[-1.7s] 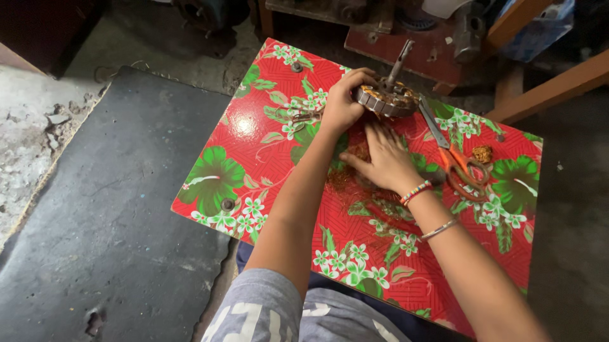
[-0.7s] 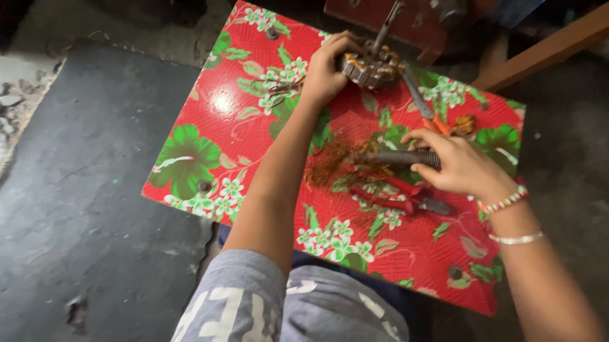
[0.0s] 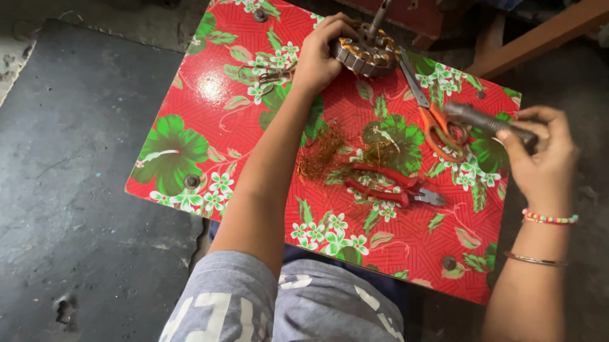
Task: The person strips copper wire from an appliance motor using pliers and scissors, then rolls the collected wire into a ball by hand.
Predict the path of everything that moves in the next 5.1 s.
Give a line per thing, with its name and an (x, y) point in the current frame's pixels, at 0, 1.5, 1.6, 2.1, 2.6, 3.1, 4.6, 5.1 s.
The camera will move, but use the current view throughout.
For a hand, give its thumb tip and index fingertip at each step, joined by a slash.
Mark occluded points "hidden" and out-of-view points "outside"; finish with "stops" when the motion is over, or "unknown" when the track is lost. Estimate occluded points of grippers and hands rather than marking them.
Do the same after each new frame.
orange-handled scissors: (428, 112) (442, 108) (445, 105) (434, 103) stops
red-handled pliers: (398, 188) (398, 188) (398, 188) (398, 188) (384, 192) (448, 169) (473, 148) (471, 154)
dark metal rod: (490, 124) (480, 149) stops
bunch of copper wire: (338, 157) (338, 157) (338, 157) (330, 163) stops
right hand: (504, 135)/(526, 121) (393, 130)/(407, 107) (393, 116)/(412, 95) (330, 133)/(321, 117) (379, 212)/(372, 152) (430, 155)/(434, 119) (404, 161)/(355, 134) (420, 147)/(394, 114)

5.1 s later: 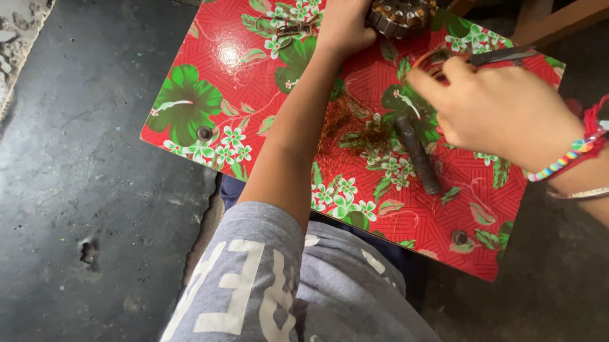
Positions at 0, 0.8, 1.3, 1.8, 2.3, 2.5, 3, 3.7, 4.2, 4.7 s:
red-handled pliers: (509, 118) (506, 134) stops
dark metal rod: (417, 156) (415, 151) (454, 156) (448, 174) (519, 90) (510, 99) stops
bunch of copper wire: (348, 130) (348, 130) (348, 130) (348, 130) (348, 130) (343, 131) (368, 108) (360, 83) (392, 51) (410, 31)
right hand: (447, 112)/(423, 72) (409, 178)/(424, 135) (453, 160)/(446, 133) (444, 191)/(448, 141) (510, 103)/(533, 79) (497, 120)/(518, 95) (384, 97)/(387, 77) (358, 69)/(355, 80) outside/(409, 33) (391, 25)/(413, 1)

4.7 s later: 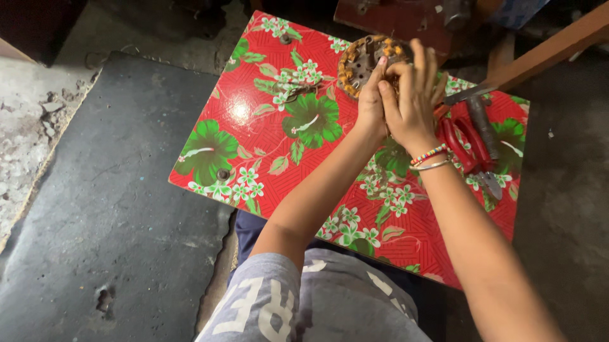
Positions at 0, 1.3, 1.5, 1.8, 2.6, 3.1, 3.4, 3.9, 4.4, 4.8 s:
bunch of copper wire: (395, 87) (468, 64) (459, 66) (482, 48) (463, 57) (487, 42) (530, 40) (512, 42) (516, 49) (469, 80)
left hand: (378, 62)/(396, 67) (455, 31)/(483, 28) outside outside outside (476, 17)/(496, 12) (502, 28)/(533, 18) (493, 16)/(526, 5) (508, 11)/(544, 5) (507, 11)/(549, 12)
right hand: (378, 85)/(393, 67) (477, 36)/(470, 43) (499, 24)/(501, 19) (507, 37)/(508, 27) (458, 43)/(458, 33) (489, 16)/outside (534, 17)/(526, 14) (511, 10)/(501, 2) (537, 13)/(531, 12) (475, 69)/(481, 56)

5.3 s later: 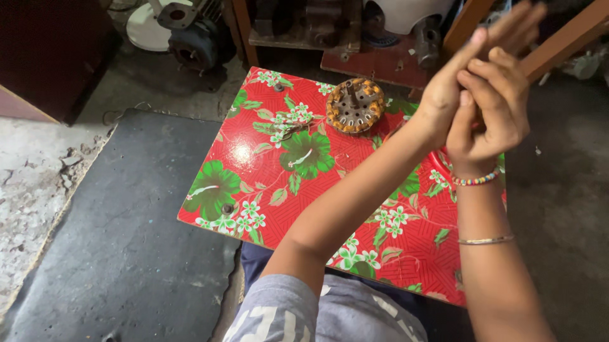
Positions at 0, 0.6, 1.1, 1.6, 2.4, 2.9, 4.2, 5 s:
bunch of copper wire: (468, 100) (455, 86) (432, 90) (419, 104) (410, 120) (369, 159) (435, 105) (410, 108)
left hand: (487, 48)/(519, 47) (459, 42)/(495, 28) (439, 47)/(468, 38) (398, 66)/(421, 66) (393, 73)/(406, 75) (410, 94)/(403, 81) (338, 110)/(336, 107) (396, 159)/(393, 150)
right hand: (471, 87)/(466, 74) (466, 68)/(459, 64) (445, 58)/(447, 53) (481, 76)/(473, 61) (407, 119)/(408, 100) (360, 159)/(366, 136) (451, 90)/(457, 79) (426, 108)/(418, 93)

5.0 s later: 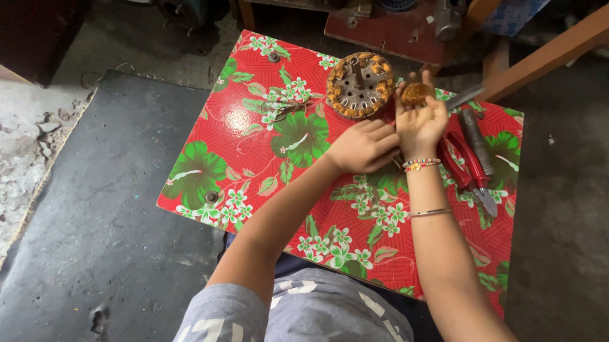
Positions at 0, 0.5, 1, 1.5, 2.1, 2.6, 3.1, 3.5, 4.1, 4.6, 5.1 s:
bunch of copper wire: (415, 94) (432, 106) (438, 120) (431, 94) (433, 104) (438, 122) (431, 102) (440, 105) (432, 121) (428, 113) (436, 110)
left hand: (395, 155)/(392, 144) (404, 153)/(404, 139) (406, 143)/(406, 131) (404, 145)/(407, 130) (404, 145)/(408, 131) (405, 145)/(406, 132) (404, 145)/(408, 131) (406, 144)/(409, 129) (406, 142)/(404, 129) (405, 144)/(405, 130) (405, 143)/(411, 126)
right hand: (434, 95)/(426, 77) (456, 91)/(446, 83) (481, 100)/(448, 118) (452, 95)/(445, 72) (471, 96)/(450, 91) (478, 99)/(448, 120) (459, 101)/(444, 91) (464, 91)/(441, 80) (485, 100)/(446, 121) (450, 102)/(445, 86) (458, 94)/(442, 90)

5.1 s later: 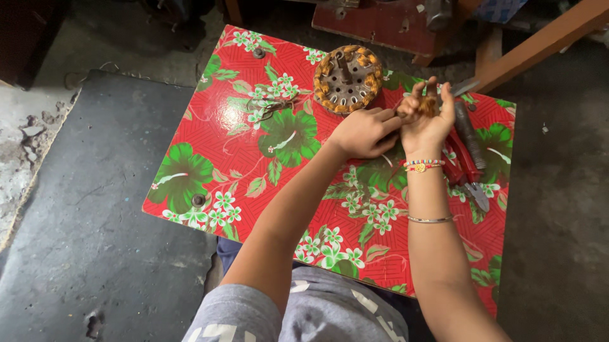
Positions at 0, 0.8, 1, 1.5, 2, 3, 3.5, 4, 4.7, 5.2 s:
bunch of copper wire: (427, 105) (425, 113) (422, 95) (431, 106) (425, 114) (416, 106) (421, 117) (416, 97) (424, 123) (420, 109)
left hand: (394, 140)/(401, 123) (395, 137)/(397, 123) (393, 137)/(393, 124) (395, 138)/(393, 126) (395, 138)/(393, 127) (393, 137)/(390, 127) (392, 139)/(389, 129) (392, 140)/(390, 127) (390, 138)/(390, 123) (396, 140)/(398, 126)
right hand: (449, 87)/(433, 83) (460, 86)/(438, 112) (443, 92)/(437, 74) (451, 89)/(434, 96) (463, 88)/(435, 116) (428, 89)/(438, 73) (454, 90)/(434, 111) (434, 92)/(429, 79) (462, 100)/(437, 125) (436, 112)/(437, 98)

